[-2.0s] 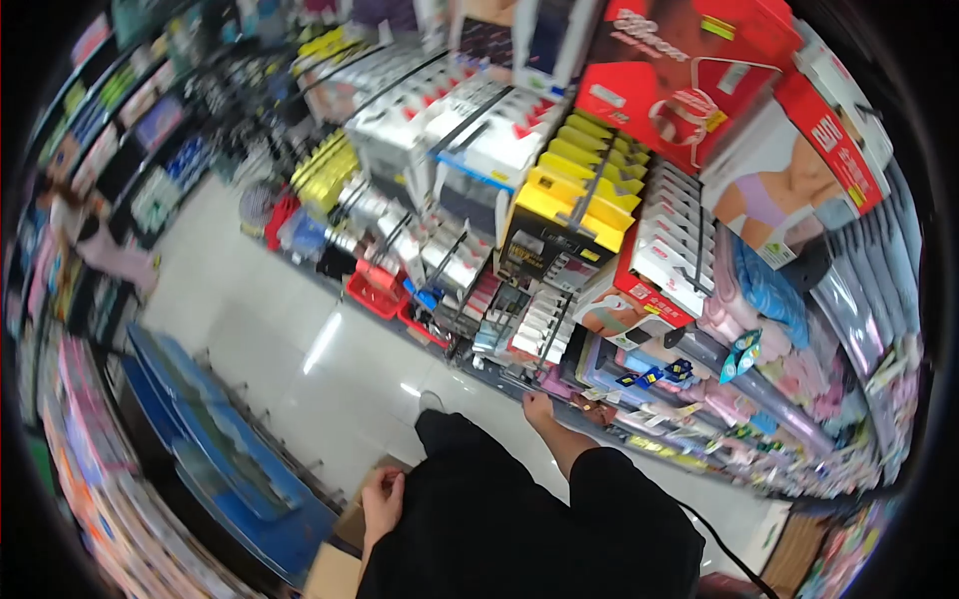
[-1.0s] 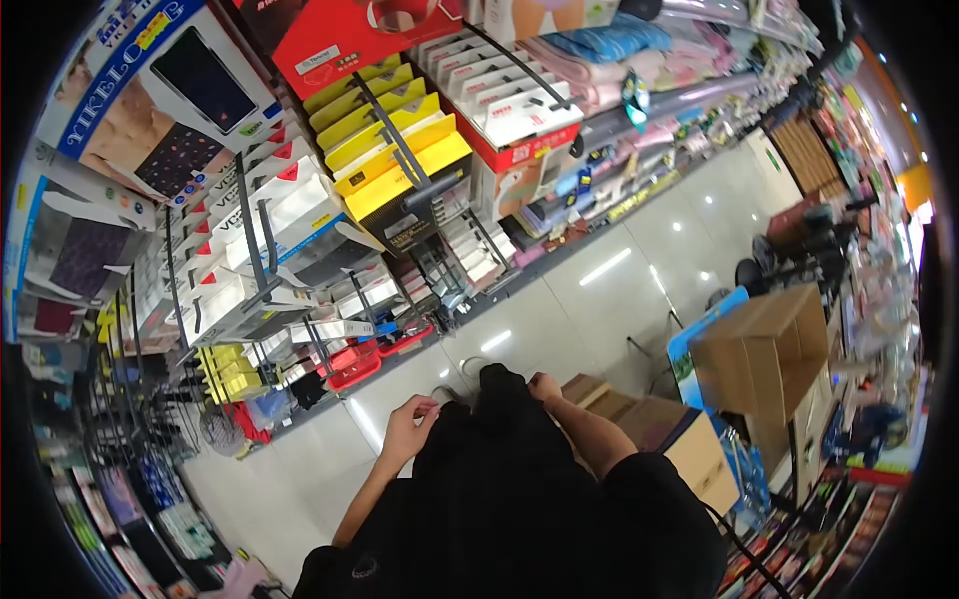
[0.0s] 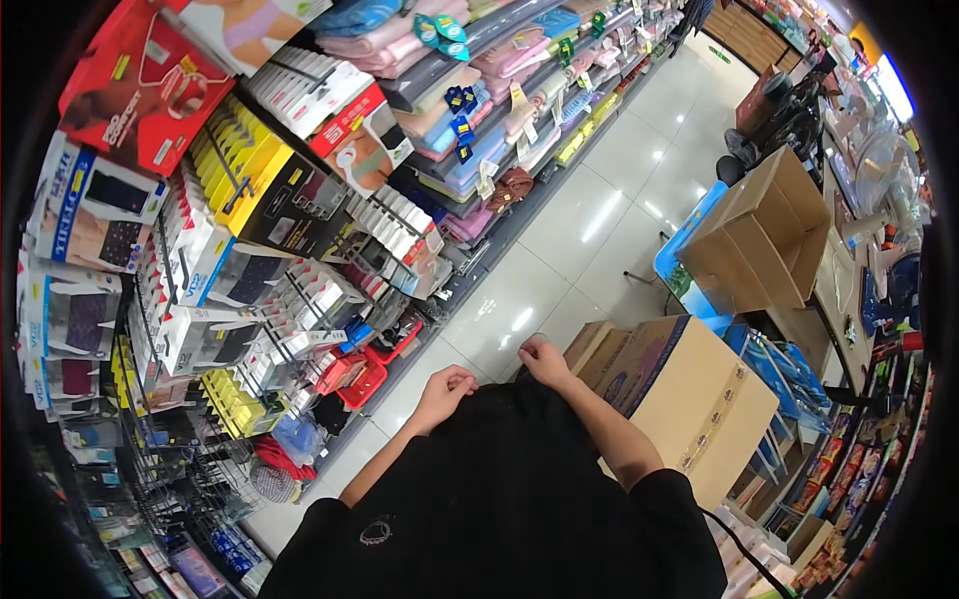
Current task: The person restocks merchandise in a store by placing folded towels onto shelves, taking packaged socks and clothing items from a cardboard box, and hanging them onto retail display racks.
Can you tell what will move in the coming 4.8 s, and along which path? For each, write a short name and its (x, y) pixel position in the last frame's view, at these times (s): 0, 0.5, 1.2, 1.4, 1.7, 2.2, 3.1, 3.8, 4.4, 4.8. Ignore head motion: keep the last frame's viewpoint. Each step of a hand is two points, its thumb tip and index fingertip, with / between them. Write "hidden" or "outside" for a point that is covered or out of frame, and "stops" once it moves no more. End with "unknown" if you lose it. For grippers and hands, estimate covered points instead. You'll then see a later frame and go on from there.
left hand: (470, 379)/(473, 377) (479, 354)/(482, 354) (448, 368)/(449, 368) (444, 367)/(445, 365) (441, 366)/(443, 365) (433, 377)/(434, 375) (448, 378)/(448, 376) (427, 375)/(422, 370) (327, 403)/(295, 383) (327, 409)/(292, 385)
right hand: (519, 354)/(524, 351) (488, 353)/(488, 353) (452, 373)/(453, 367) (448, 371)/(449, 366) (441, 371)/(443, 368) (435, 382)/(438, 378) (462, 387)/(465, 382) (468, 378)/(471, 373) (417, 413)/(418, 406) (394, 433)/(396, 425)

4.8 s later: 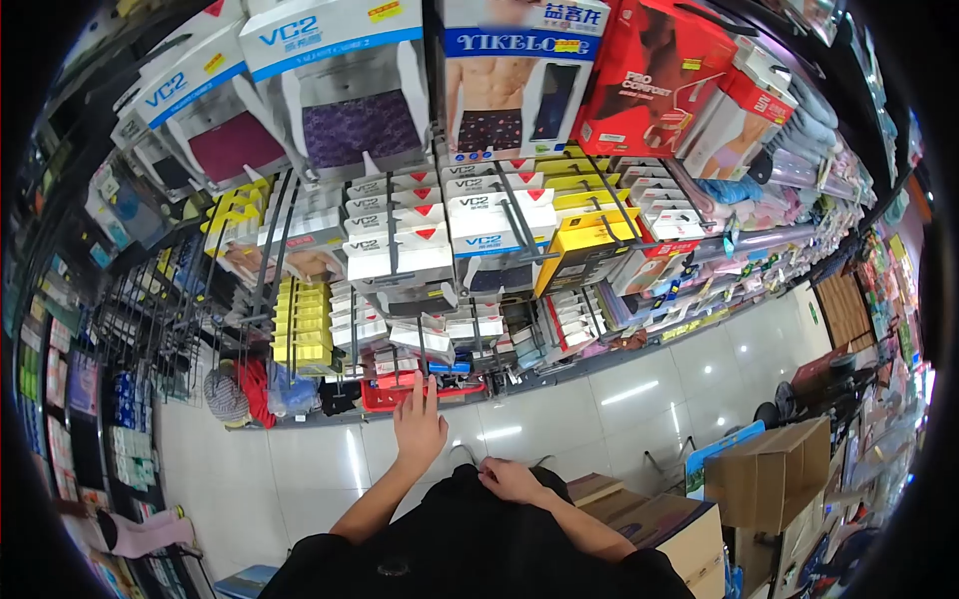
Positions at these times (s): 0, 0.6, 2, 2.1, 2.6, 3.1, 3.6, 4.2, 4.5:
left hand: (439, 420)/(430, 379) (451, 421)/(431, 379) (457, 411)/(432, 375) (457, 412)/(432, 375) (454, 418)/(430, 377) (438, 423)/(426, 380) (433, 421)/(420, 379) (442, 419)/(430, 375) (438, 430)/(426, 376)
right hand: (482, 477)/(484, 471) (496, 465)/(497, 457) (531, 463)/(531, 457) (529, 464)/(530, 457) (505, 469)/(504, 460) (462, 473)/(463, 466) (447, 450)/(450, 435) (452, 441)/(456, 432) (440, 441)/(444, 431)

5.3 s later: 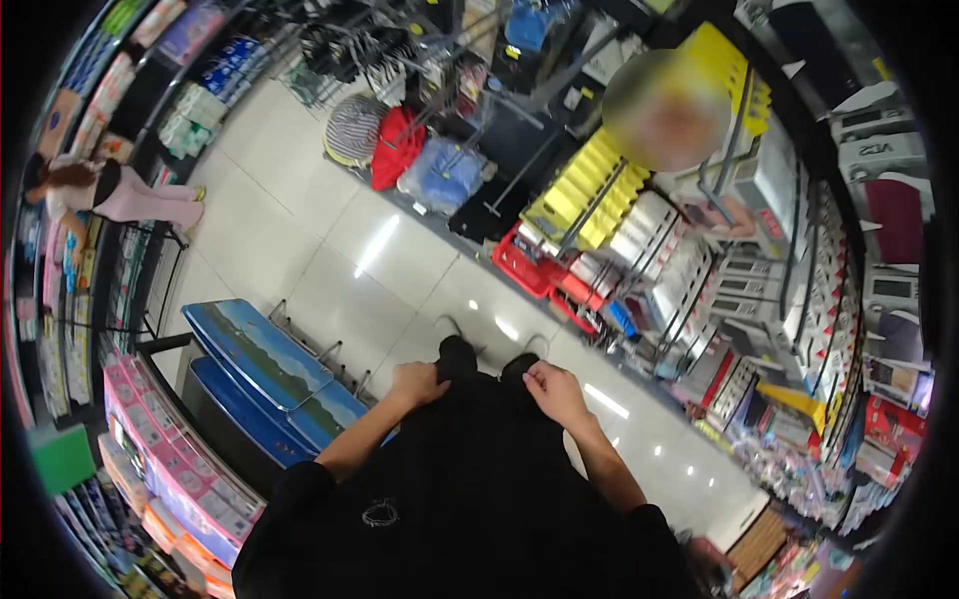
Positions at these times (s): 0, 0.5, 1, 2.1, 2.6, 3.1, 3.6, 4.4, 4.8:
left hand: (450, 387)/(428, 379) (421, 420)/(411, 407) (427, 448)/(416, 446) (349, 372)/(344, 368) (330, 308)/(329, 308) (345, 282)/(345, 282) (361, 280)/(361, 281) (435, 258)/(426, 258) (447, 240)/(447, 223)
right hand: (527, 376)/(533, 376) (527, 412)/(532, 411) (540, 426)/(544, 422) (423, 341)/(431, 338) (373, 298)/(382, 294) (415, 342)/(422, 342) (471, 289)/(477, 285) (474, 303)/(475, 301) (482, 300)/(484, 299)

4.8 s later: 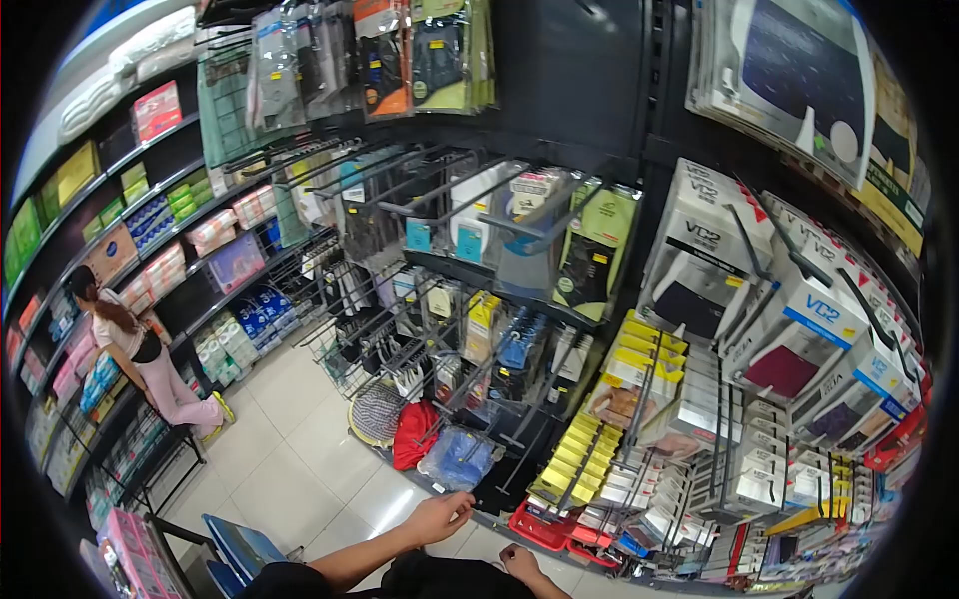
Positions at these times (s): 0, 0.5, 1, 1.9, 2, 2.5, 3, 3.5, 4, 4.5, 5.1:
black sock pack with turquoise label: (360, 210) (360, 210) (360, 210) (353, 203) (354, 204) (358, 205) (331, 214) stops
left hand: (469, 514)/(469, 503) (365, 396)/(362, 377) (309, 282)/(305, 258) (337, 179)/(331, 170) (339, 180)/(333, 174) (344, 170)/(348, 174) (324, 179)/(331, 175) (315, 199)/(320, 198) (294, 201)/(289, 192) (298, 193)/(297, 189) (279, 230)/(278, 226)
right hand: (500, 555)/(502, 555) (469, 532)/(473, 531) (392, 478)/(399, 481) (383, 459)/(390, 464) (387, 468)/(396, 471) (394, 480)/(401, 481) (383, 475)/(386, 477) (382, 479)/(386, 481) (382, 470)/(388, 472) (367, 461)/(374, 465) (382, 478)/(389, 478)

